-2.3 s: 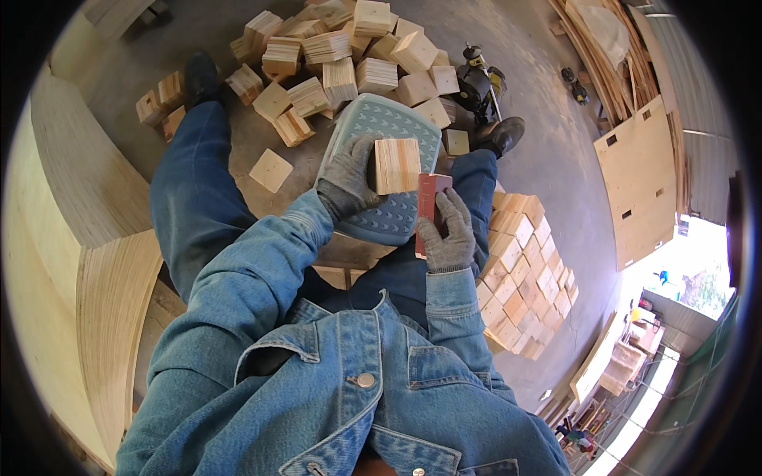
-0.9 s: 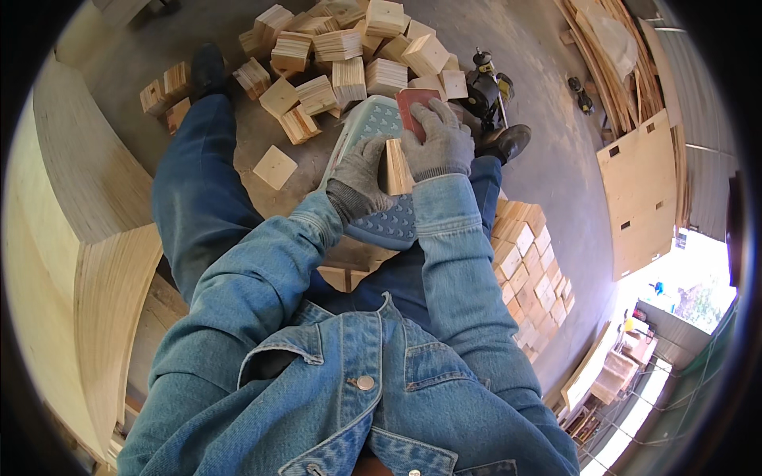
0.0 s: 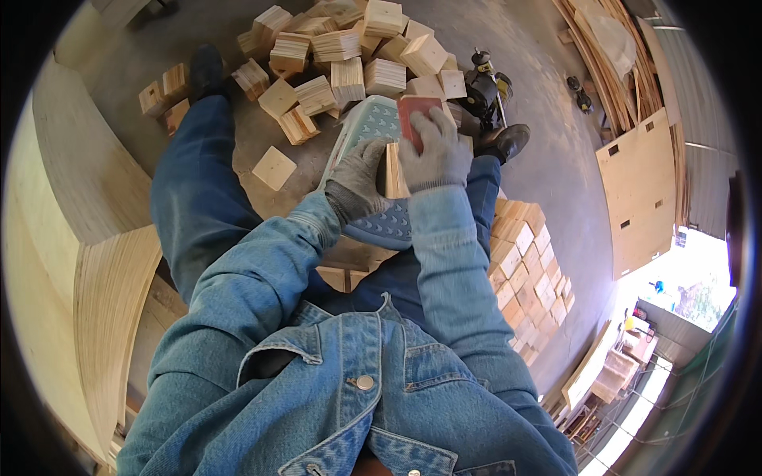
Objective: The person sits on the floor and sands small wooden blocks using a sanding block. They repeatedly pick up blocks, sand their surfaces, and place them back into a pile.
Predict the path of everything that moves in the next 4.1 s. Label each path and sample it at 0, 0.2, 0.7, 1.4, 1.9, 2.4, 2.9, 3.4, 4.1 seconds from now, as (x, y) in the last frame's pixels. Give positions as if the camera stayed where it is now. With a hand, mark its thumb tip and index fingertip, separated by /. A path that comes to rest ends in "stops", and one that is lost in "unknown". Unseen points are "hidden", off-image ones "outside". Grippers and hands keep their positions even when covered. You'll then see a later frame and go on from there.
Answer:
red sanding block: (420, 124) (422, 122) (423, 194) (431, 179) (430, 144) (433, 178) (431, 158) (432, 167) (429, 130)
right hand: (405, 148)/(412, 121) (404, 145)/(414, 117) (406, 216)/(415, 186) (411, 201)/(423, 173) (412, 164)/(422, 139) (413, 199)/(425, 170) (415, 179)/(423, 152) (412, 189)/(426, 159) (414, 152)/(422, 125)

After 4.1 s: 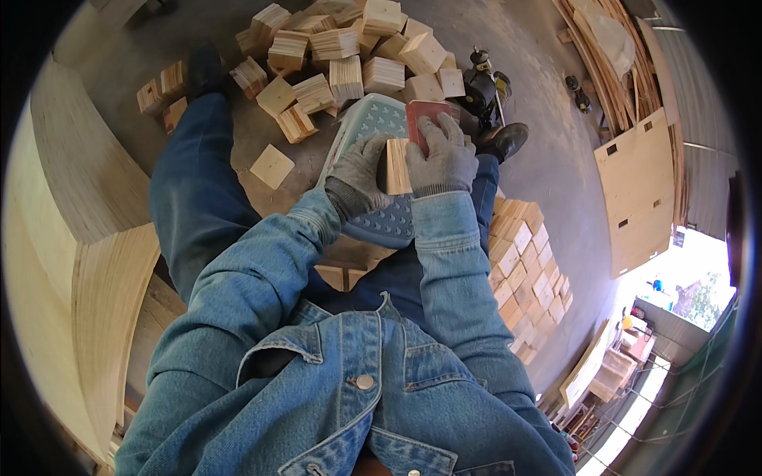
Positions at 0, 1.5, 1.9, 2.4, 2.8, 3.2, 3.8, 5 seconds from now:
red sanding block: (429, 129) (433, 194) (429, 149) (428, 172) (424, 176) (425, 130) (415, 179) (404, 149)
right hand: (413, 151)/(422, 124) (412, 216)/(425, 186) (413, 170)/(423, 142) (410, 195)/(422, 166) (407, 197)/(416, 167) (408, 151)/(418, 123) (399, 204)/(406, 172) (390, 178)/(396, 148)

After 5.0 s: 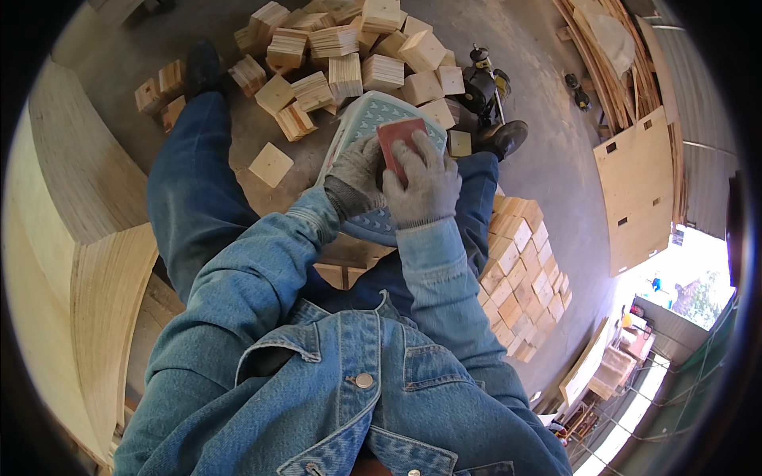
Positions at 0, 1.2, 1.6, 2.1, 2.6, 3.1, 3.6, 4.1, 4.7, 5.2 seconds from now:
red sanding block: (405, 148) (409, 141) (412, 179) (419, 142) (419, 177) (419, 146) (423, 145) (423, 145) (415, 185) (418, 187)
right hand: (391, 177)/(397, 147) (392, 169)/(402, 138) (392, 205)/(404, 174) (406, 165)/(416, 138) (401, 203)/(412, 172) (407, 170)/(415, 141) (406, 167)/(417, 139) (406, 167)/(418, 139) (400, 212)/(410, 180) (404, 211)/(412, 182)

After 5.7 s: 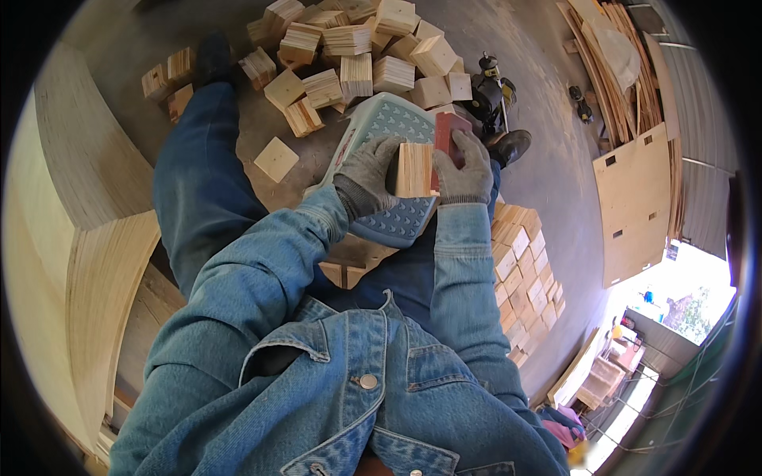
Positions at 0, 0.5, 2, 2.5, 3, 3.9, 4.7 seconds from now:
red sanding block: (450, 143) (447, 177) (439, 196) (425, 210) (448, 130) (439, 115) (426, 141)
left hand: (401, 195)/(403, 140) (395, 207)/(397, 140) (392, 187)/(386, 121) (401, 192)/(391, 132) stops
right hand: (436, 155)/(455, 134) (437, 181)/(457, 163) (416, 217)/(443, 190) (407, 233)/(422, 206) (430, 151)/(446, 125) (422, 133)/(438, 108) (410, 162)/(422, 135)

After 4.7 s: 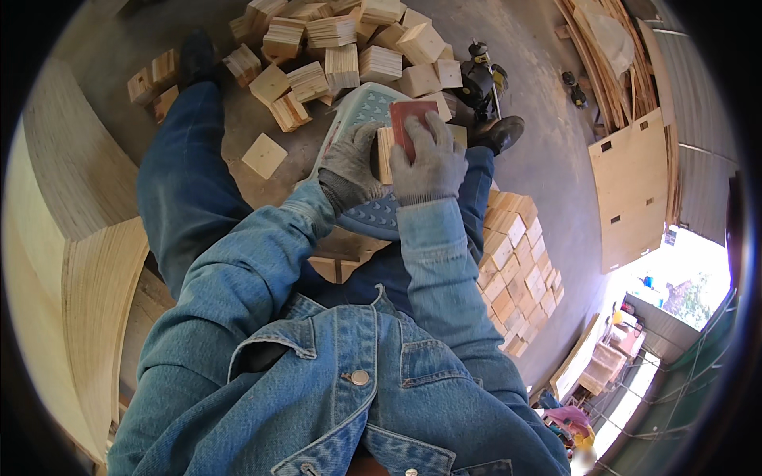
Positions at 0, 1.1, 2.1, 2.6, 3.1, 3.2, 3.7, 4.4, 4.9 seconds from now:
stack of plywood squares: (388, 156) (392, 149) (398, 150) (398, 151) (394, 152) (401, 154) stops
red sanding block: (414, 130) (433, 171) (435, 170) (435, 181) (435, 119) (443, 144) (437, 163) (438, 199) (436, 111)
left hand: (394, 180)/(382, 125) (330, 119)/(345, 111) (387, 190)/(368, 112) (393, 186)/(381, 123) (392, 181)/(383, 126) (392, 182)/(384, 125) (391, 185)/(384, 126) (390, 188)/(389, 134) (393, 187)/(390, 127)
right hand: (398, 152)/(410, 124) (414, 186)/(435, 161) (416, 186)/(441, 162) (418, 201)/(439, 172) (421, 142)/(434, 115) (423, 163)/(439, 135) (417, 180)/(430, 152) (415, 216)/(431, 192) (419, 128)/(432, 105)

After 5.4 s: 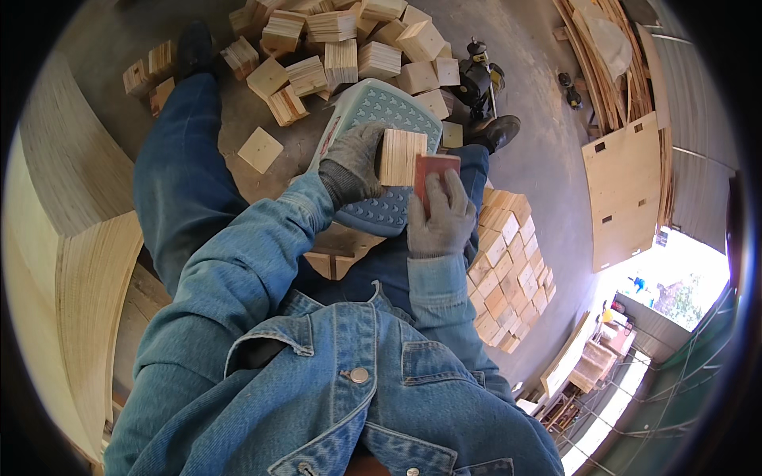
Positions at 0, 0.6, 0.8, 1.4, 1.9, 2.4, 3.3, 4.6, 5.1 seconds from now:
red sanding block: (437, 186) (443, 163) (438, 196) (444, 122) (437, 177) (443, 134) (446, 117) (430, 180) (423, 122)
right hand: (416, 200)/(431, 175) (420, 179)/(437, 154) (415, 210)/(432, 186) (422, 137)/(438, 113) (415, 192)/(429, 168) (423, 149)/(439, 125) (426, 132)/(442, 109) (408, 198)/(425, 170) (403, 137)/(417, 112)

